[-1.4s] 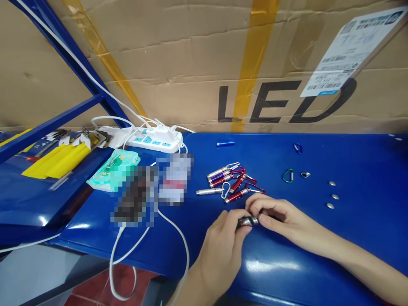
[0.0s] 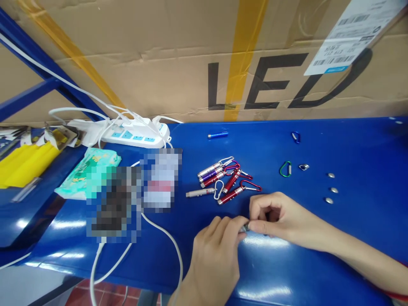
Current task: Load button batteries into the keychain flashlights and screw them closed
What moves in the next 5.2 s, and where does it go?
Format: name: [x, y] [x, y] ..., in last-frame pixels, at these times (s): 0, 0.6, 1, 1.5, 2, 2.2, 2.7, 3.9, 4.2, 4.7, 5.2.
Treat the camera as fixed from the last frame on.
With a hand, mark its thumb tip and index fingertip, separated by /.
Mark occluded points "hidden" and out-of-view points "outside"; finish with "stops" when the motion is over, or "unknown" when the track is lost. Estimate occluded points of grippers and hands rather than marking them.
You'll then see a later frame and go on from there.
green flashlight body: [242, 229] [244, 233] [245, 234] [246, 233] [249, 238] [248, 237] [245, 234] [238, 235] [238, 233] [235, 227] [235, 227]
silver flashlight end cap: [247, 227] [252, 233] [253, 235] [252, 234] [255, 236] [253, 235] [248, 232] [248, 238] [247, 236] [285, 186] [314, 181]
left hand: [238, 228]/[248, 225] [238, 232]/[252, 232] [241, 234]/[250, 236] [246, 237]/[253, 230] [249, 240]/[254, 237] [247, 234]/[250, 238] [241, 235]/[248, 233] [231, 236]/[245, 234] [231, 234]/[245, 232] [230, 229]/[244, 220] [232, 228]/[242, 219]
right hand: [244, 232]/[257, 230] [260, 231]/[252, 237] [251, 229]/[255, 235] [248, 238]/[256, 235] [249, 241]/[258, 236] [250, 238]/[254, 236] [244, 236]/[250, 235] [257, 232]/[247, 236] [252, 232]/[249, 233] [286, 186]/[288, 188] [310, 169]/[304, 162]

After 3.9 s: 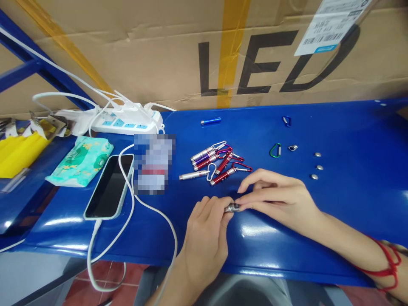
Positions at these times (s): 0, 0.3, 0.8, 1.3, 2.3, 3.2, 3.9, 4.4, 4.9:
green flashlight body: [228, 208] [229, 207] [225, 201] [225, 201] [249, 204] [253, 195] [260, 205] [259, 199] [262, 178]
silver flashlight end cap: [236, 207] [235, 206] [270, 161] [295, 159] stops
silver flashlight end cap: [293, 148] [293, 148] [292, 148] [292, 148] hidden [261, 191] [267, 203] [264, 198] [272, 176]
left hand: [222, 209]/[235, 208] [222, 207]/[235, 206] [221, 203]/[234, 195] [222, 202]/[231, 193] [247, 205]/[255, 201] [247, 196]/[255, 190] [257, 204]/[260, 200] [261, 202]/[259, 198] [256, 179]/[262, 181]
right hand: [244, 201]/[236, 208] [240, 203]/[238, 205] [273, 161]/[275, 163] [298, 148]/[292, 143] [260, 174]/[253, 176] [263, 199]/[262, 193] [265, 203]/[268, 202] [258, 195]/[266, 200] [270, 175]/[268, 171]

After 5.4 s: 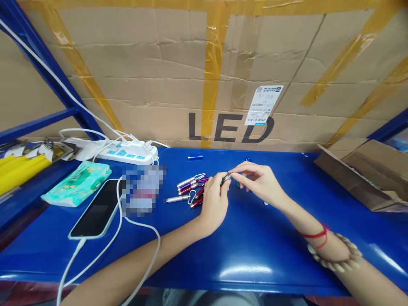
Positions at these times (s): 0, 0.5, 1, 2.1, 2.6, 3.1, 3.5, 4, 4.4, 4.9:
green flashlight body: [225, 178] [238, 179] [242, 181] [241, 181] [240, 182] [241, 184] [241, 183] [242, 182] [245, 190] [244, 188]
silver flashlight end cap: [229, 174] [245, 176] [246, 179] [246, 178] [246, 178] [246, 181] [247, 182] [248, 180] [250, 187] [248, 186]
left hand: [226, 179]/[231, 179] [240, 179]/[246, 178] [241, 183]/[244, 182] [241, 183]/[244, 183] [242, 183]/[245, 182] [240, 184]/[245, 185] [242, 184]/[246, 185] [242, 184]/[244, 184] [242, 191]/[245, 191] [243, 188]/[246, 188]
right hand: [231, 175]/[228, 174] [247, 177]/[243, 177] [246, 180]/[247, 180] [246, 178]/[247, 178] [248, 177]/[247, 178] [246, 180]/[248, 182] [246, 183]/[247, 182] [248, 178]/[247, 180] [248, 187]/[251, 188] [246, 188]/[248, 189]

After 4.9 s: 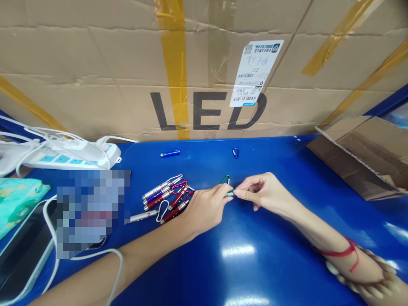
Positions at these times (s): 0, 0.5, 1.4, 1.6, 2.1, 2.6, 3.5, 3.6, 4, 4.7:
left hand: [228, 195]/[231, 194] [226, 192]/[234, 186] [228, 197]/[229, 203] [227, 197]/[230, 201] [229, 198]/[230, 204] [233, 197]/[233, 199] [227, 190]/[235, 186] [228, 191]/[234, 187] [231, 195]/[235, 193] [231, 197]/[231, 193]
right hand: [230, 198]/[234, 195] [236, 195]/[236, 188] [236, 197]/[237, 198] [236, 194]/[237, 197] [232, 198]/[238, 201] [233, 201]/[243, 203] [237, 192]/[236, 187] [238, 192]/[236, 188] [238, 194]/[237, 194] [232, 196]/[235, 196]

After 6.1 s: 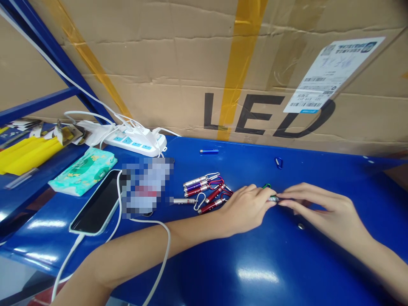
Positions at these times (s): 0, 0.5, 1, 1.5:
green flashlight body: [273, 199] [272, 196] [265, 189] [277, 196]
silver flashlight end cap: [278, 200] [278, 197] [286, 186] [285, 194]
left hand: [273, 203]/[272, 199] [273, 199]/[273, 195] [273, 193]/[272, 190] [286, 202]/[289, 196]
right hand: [282, 205]/[278, 201] [283, 201]/[277, 197] [292, 191]/[287, 188] [286, 205]/[276, 201]

